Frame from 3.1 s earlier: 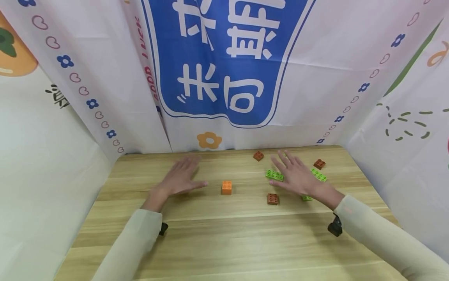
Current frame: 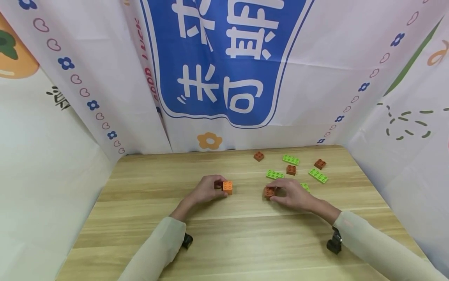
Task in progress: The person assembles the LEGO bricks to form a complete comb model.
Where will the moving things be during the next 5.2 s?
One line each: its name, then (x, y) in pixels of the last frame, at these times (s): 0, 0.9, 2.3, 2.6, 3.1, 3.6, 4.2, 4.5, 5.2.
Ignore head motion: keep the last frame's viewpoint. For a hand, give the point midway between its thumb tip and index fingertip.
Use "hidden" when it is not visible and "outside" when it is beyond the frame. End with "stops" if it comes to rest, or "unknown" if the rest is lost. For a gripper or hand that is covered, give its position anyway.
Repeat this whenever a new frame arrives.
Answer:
brown square LEGO brick: (269, 192) (256, 186) (233, 182) (230, 182) stops
right hand: (262, 193) (249, 186) (227, 182) (224, 182) stops

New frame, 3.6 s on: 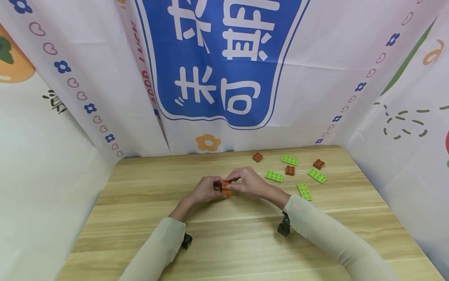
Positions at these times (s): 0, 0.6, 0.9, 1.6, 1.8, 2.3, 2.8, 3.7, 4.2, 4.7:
right hand: (219, 184) (219, 184) (219, 185) (220, 183) (222, 182) (232, 180) (245, 178) (262, 175) stops

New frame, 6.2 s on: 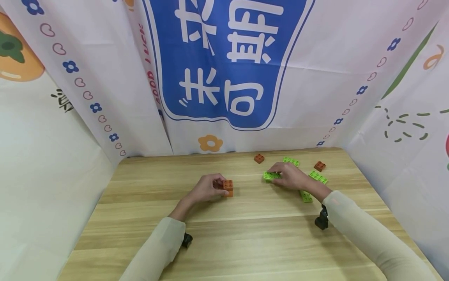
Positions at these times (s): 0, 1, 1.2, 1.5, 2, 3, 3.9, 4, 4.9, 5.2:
lime green LEGO plate: (272, 176) (257, 177) (253, 177) (246, 178) (238, 179) (233, 182) stops
right hand: (263, 177) (248, 177) (245, 178) (238, 179) (230, 181) (224, 184) stops

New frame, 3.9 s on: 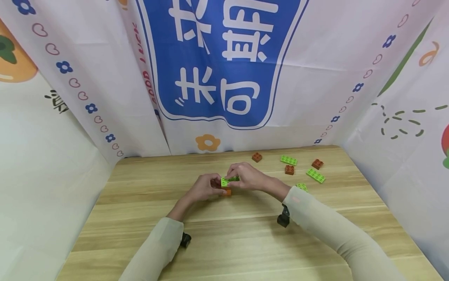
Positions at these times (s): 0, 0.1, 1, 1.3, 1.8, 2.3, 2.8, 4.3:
right hand: (220, 182) (220, 182) (220, 183) (219, 183) (219, 182) (230, 173) (241, 164) (251, 158)

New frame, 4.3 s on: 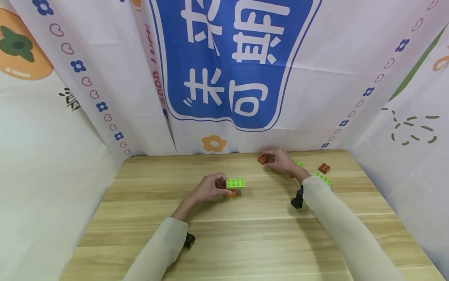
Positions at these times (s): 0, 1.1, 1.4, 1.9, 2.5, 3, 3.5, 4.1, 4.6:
brown square LEGO brick: (263, 159) (261, 163) (260, 164) (261, 165) (258, 166) (255, 167) (248, 170) (240, 174) (235, 177)
right hand: (257, 159) (254, 163) (254, 164) (254, 166) (251, 166) (247, 168) (241, 171) (233, 176) (227, 179)

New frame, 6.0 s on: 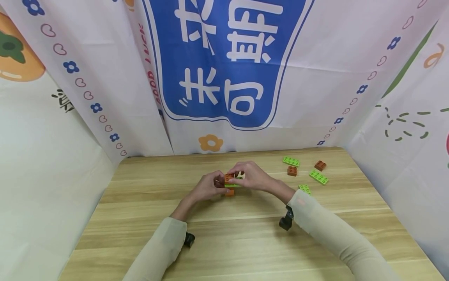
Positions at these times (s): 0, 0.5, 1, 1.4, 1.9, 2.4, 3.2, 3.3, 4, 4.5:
right hand: (221, 179) (222, 180) (221, 180) (221, 180) (221, 179) (229, 176) (257, 173) (260, 174) (283, 181) (295, 184)

